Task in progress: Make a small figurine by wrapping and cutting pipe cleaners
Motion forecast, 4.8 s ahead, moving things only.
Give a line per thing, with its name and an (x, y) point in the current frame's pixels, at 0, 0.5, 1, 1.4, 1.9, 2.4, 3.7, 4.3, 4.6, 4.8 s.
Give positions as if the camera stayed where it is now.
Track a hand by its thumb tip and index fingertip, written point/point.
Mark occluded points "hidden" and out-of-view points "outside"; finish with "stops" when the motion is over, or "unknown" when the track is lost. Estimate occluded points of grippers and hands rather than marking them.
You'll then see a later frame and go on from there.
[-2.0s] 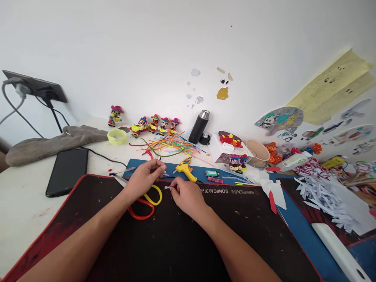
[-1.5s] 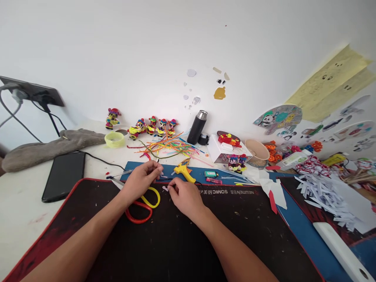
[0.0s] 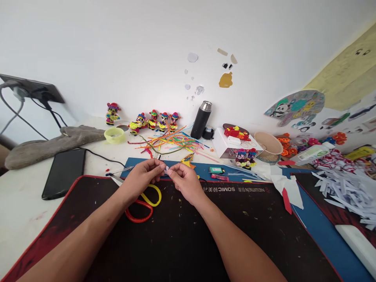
small pale pink pipe cleaner piece: (167, 168) (169, 169) (171, 169) (172, 170) (172, 171) (170, 172) (169, 175) (167, 178) (169, 175) (172, 172)
small pale pink pipe cleaner piece: (164, 166) (167, 168) (168, 170) (169, 171) (168, 174) (168, 176) (166, 179) (168, 174) stops
left hand: (170, 163)/(165, 170) (170, 165)/(166, 170) (170, 170)/(169, 167) (170, 171)/(168, 168) (171, 169)/(166, 171) (172, 173)/(166, 172) (172, 175)/(167, 177) (172, 174)/(167, 175) (173, 174)/(168, 176) (171, 169)/(168, 175)
right hand: (167, 169)/(170, 173) (168, 170)/(168, 174) (172, 171)/(172, 177) (171, 172)/(172, 176) (169, 173)/(171, 178) (168, 175)/(170, 179) (167, 178)/(168, 182) (164, 179)/(167, 184) (165, 178)/(169, 184) (167, 176)/(171, 182)

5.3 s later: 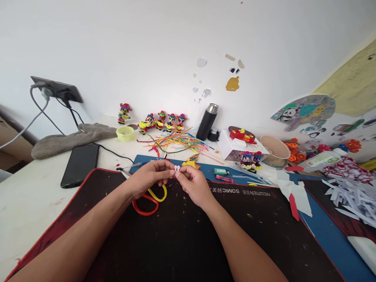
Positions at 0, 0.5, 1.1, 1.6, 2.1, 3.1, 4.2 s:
left hand: (179, 172)/(175, 173) (177, 172)/(173, 171) (175, 172)/(173, 171) (175, 172)/(173, 172) (176, 168)/(175, 168) (180, 169)/(173, 172) (178, 179)/(174, 184)

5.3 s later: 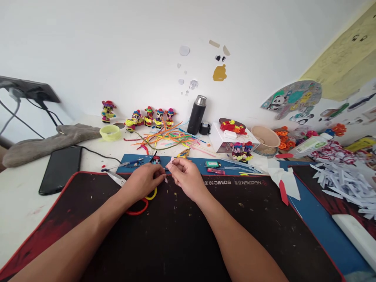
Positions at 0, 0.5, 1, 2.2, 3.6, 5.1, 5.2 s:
small pale pink pipe cleaner piece: (172, 159) (173, 159) (171, 160) (163, 164) (164, 162) (138, 148) (141, 148)
left hand: (166, 174)/(162, 178) (168, 177)/(164, 177) (167, 176)/(164, 175) (166, 164)/(162, 170) (166, 164)/(159, 173) (142, 146)/(139, 155) (143, 146)/(140, 155)
right hand: (166, 163)/(169, 168) (166, 163)/(170, 169) (164, 164)/(168, 169) (161, 172)/(164, 174) (181, 159)/(182, 164) (161, 204)/(161, 205) (165, 207)/(164, 207)

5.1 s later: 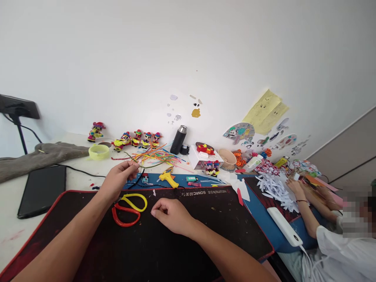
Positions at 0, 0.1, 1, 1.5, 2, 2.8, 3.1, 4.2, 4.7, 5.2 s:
small pale pink pipe cleaner piece: (138, 164) (140, 165) (127, 161) (129, 161) (136, 162) (141, 168) (145, 168) (149, 174) (147, 168) (151, 172)
pink nail clipper: (194, 184) (194, 184) (194, 184) (194, 184) (193, 183) (190, 182) (190, 181) (153, 183) (156, 177) (160, 180)
left hand: (142, 163)/(137, 171) (143, 163)/(138, 171) (130, 160)/(126, 163) (131, 160)/(128, 165) (138, 162)/(133, 169) (146, 166)/(139, 173) (147, 168)/(142, 174) (152, 170)/(145, 178) (148, 169)/(143, 176) (154, 172)/(148, 178)
right hand: (153, 212)/(152, 214) (156, 215)/(155, 216) (162, 210)/(161, 210) (125, 216)/(128, 206) (186, 186)/(183, 187) (191, 183)/(190, 182) (190, 181)/(189, 182) (154, 181)/(160, 184) (162, 171)/(151, 181) (156, 177)/(157, 182)

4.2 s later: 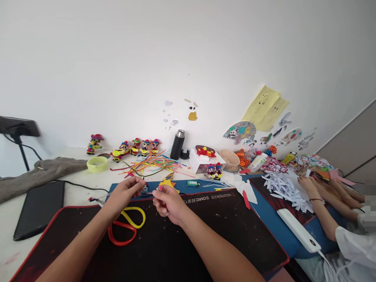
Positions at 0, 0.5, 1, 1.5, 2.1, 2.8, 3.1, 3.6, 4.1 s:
small pale pink pipe cleaner piece: (146, 183) (145, 178) (148, 181) (151, 183) (154, 183) (152, 183) (154, 183) (154, 184) (155, 185)
pink nail clipper: (150, 193) (155, 186) (159, 188) (157, 189) (162, 189) stops
left hand: (149, 180)/(143, 188) (145, 179)/(141, 186) (152, 181)/(146, 188) (154, 183)/(149, 190) (156, 184)/(150, 192) (153, 184)/(148, 190) (155, 184)/(149, 191) (156, 185)/(149, 192) (157, 186)/(151, 193)
right hand: (151, 191)/(159, 193) (159, 179)/(149, 191) (153, 187)/(155, 191) (153, 186)/(155, 198) (154, 188)/(161, 198) (152, 187)/(154, 198) (153, 187)/(156, 199) (153, 189)/(158, 199) (152, 192)/(159, 200)

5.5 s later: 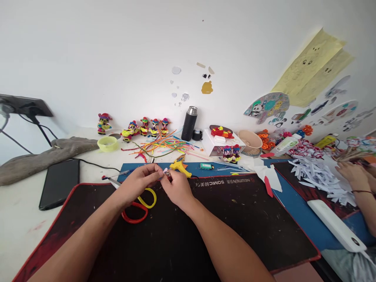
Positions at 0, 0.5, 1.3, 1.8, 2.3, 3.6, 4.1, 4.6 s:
pink nail clipper: (169, 175) (168, 176) (174, 166) (174, 165) (173, 167) (172, 167) stops
right hand: (162, 175)/(167, 183) (161, 176)/(168, 183) (167, 165)/(168, 170) (167, 164)/(170, 170) (165, 166)/(168, 171) (164, 166)/(168, 172) (163, 167)/(168, 174) (162, 168)/(166, 175)

